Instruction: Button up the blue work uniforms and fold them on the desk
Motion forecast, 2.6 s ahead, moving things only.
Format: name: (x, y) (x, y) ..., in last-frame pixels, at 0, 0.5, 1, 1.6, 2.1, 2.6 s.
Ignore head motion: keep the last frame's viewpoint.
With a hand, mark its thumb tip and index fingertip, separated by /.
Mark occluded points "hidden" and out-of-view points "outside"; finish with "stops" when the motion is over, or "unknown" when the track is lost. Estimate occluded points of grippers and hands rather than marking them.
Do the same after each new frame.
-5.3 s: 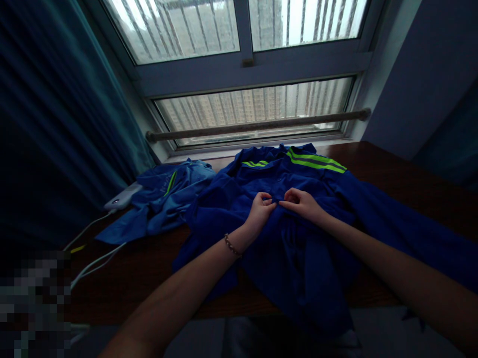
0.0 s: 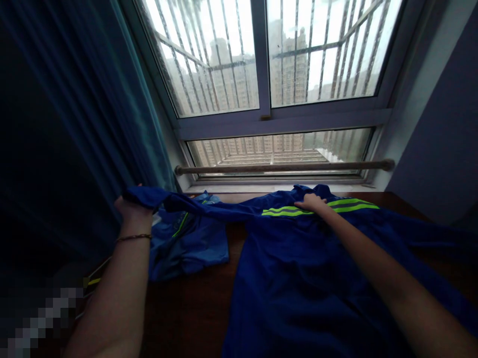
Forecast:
right hand: (295, 203)/(304, 201) (288, 187)/(295, 179) (272, 240)/(270, 234) (362, 200)/(360, 199) (383, 207)/(389, 207) (384, 207)/(384, 193)

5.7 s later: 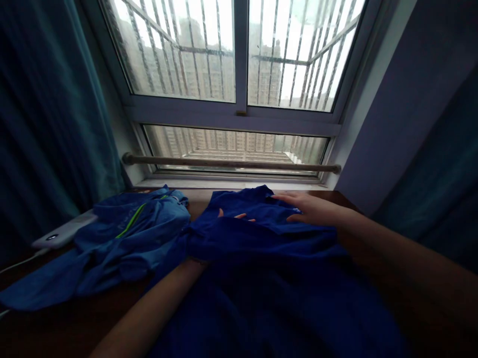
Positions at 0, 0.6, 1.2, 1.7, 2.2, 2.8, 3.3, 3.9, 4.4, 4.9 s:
dark blue work jacket with green stripes: (269, 266) (264, 268) (270, 264) (269, 259) (271, 252) (284, 229) (281, 269) (277, 273) (279, 281) (281, 288)
left hand: (231, 213)/(248, 213) (203, 237)/(212, 233) (214, 188)/(208, 188) (232, 216)/(228, 208) unknown
right hand: (289, 217)/(274, 196) (334, 225)/(321, 217) (325, 204)/(329, 201) (302, 223)/(297, 220) (311, 200)/(314, 202) (352, 177)/(356, 169) (369, 302)/(366, 285) (392, 312)/(364, 292) (407, 335)/(375, 311) (435, 353)/(401, 315)

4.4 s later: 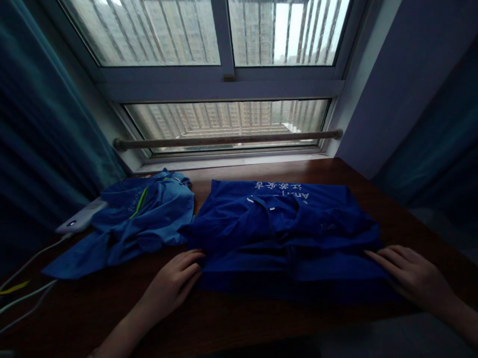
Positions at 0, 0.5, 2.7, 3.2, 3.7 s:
dark blue work jacket with green stripes: (282, 239) (285, 243) (369, 216) (354, 204) (332, 186)
left hand: (197, 274)/(205, 267) (190, 288)/(202, 274) unknown
right hand: (394, 269)/(368, 255) (416, 279)/(391, 255) (349, 240)/(355, 222) unknown

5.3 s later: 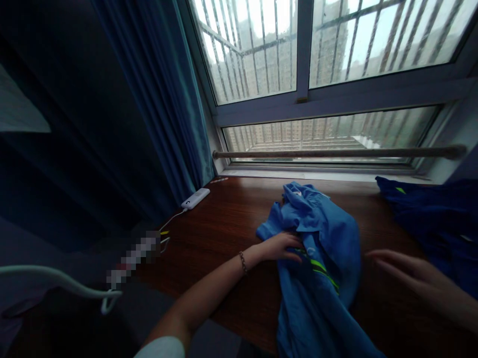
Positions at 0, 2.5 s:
light blue work shirt with green stripe: (317, 259) (324, 244)
left hand: (301, 261)/(308, 249) (282, 159)/(269, 147)
right hand: (379, 256)/(368, 251) (361, 183)/(360, 166)

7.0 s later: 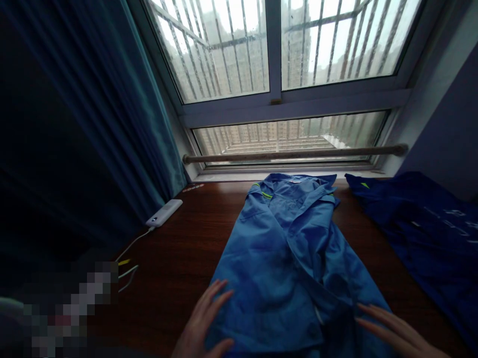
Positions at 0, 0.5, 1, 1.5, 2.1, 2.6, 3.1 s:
light blue work shirt with green stripe: (291, 264) (294, 269) (298, 276) (292, 261) (293, 259) (291, 258) (287, 253)
left hand: (228, 336)/(233, 299) (178, 324)/(183, 311) (212, 250)/(216, 249) (256, 211)/(255, 211) (259, 198)/(258, 189) (251, 194)/(253, 191) (277, 209)/(277, 208)

